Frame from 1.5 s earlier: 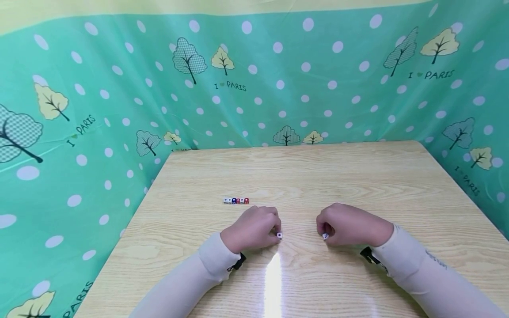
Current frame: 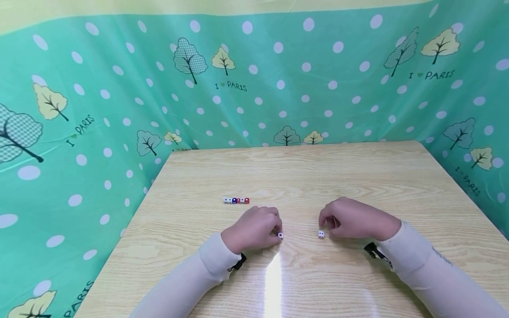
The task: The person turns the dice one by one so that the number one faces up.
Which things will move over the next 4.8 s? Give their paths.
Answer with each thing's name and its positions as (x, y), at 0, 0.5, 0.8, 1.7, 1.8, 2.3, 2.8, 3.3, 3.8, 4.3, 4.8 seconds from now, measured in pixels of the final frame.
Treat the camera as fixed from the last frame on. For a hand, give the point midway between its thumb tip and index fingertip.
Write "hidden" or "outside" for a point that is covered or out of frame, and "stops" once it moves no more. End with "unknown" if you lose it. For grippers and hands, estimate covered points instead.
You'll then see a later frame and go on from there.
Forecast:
right hand: (325, 232) (319, 238) (321, 238) (317, 241) (317, 242) (319, 242) (322, 242) (319, 243) (317, 246) (319, 244) (322, 245)

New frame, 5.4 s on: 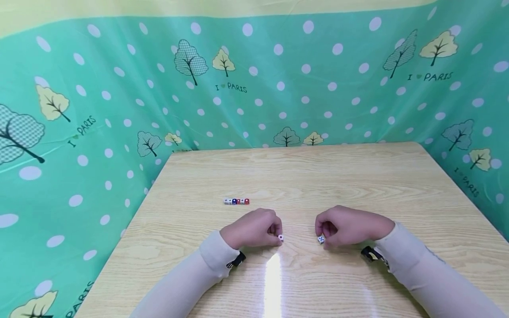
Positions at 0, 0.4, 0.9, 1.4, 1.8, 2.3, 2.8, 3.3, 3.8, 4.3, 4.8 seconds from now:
small white die: (281, 238) (280, 237) (280, 237) (280, 237) (280, 237) (280, 237) (280, 237) (281, 235) (272, 224) (262, 211) (254, 203)
small white die: (321, 238) (320, 238) (319, 239) (317, 239) (317, 239) (319, 239) (319, 238) (318, 238) (310, 239) (302, 239) (294, 240)
left hand: (277, 244) (276, 243) (276, 243) (276, 243) (276, 243) (276, 243) (276, 243) (277, 239) (270, 228) (260, 215) (252, 207)
right hand: (322, 244) (321, 244) (319, 243) (318, 243) (318, 243) (320, 242) (321, 243) (320, 242) (313, 242) (303, 243) (294, 243)

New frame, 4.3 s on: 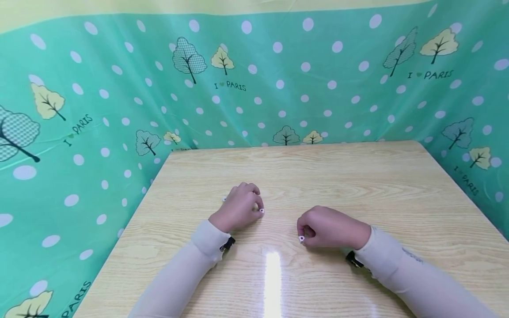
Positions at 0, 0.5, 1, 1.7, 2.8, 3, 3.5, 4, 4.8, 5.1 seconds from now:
small white die: (262, 210) (254, 203) (251, 200) stops
small white die: (302, 238) (293, 240) (286, 241) (279, 240) (278, 241) (278, 241) (278, 242) (278, 242) (278, 242) (277, 237)
left hand: (260, 215) (251, 206) (249, 203) (249, 201) (246, 203) (245, 203) (248, 205) (268, 221) (275, 246) (273, 240)
right hand: (303, 242) (294, 243) (287, 244) (280, 244) (278, 245) (278, 246) (288, 241) (306, 229) (325, 219) (325, 219)

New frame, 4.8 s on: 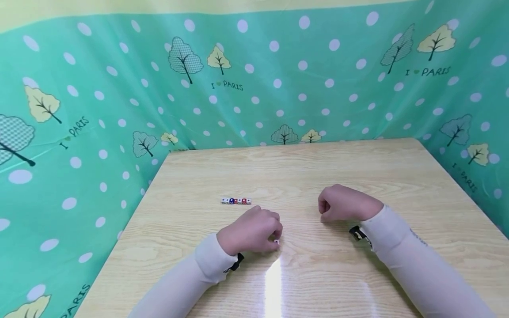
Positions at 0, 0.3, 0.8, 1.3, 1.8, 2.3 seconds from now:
small white die: (277, 242) (276, 238) (272, 224) (263, 212) (257, 202) hidden
left hand: (274, 246) (272, 241) (268, 226) (261, 216) (254, 204) unknown

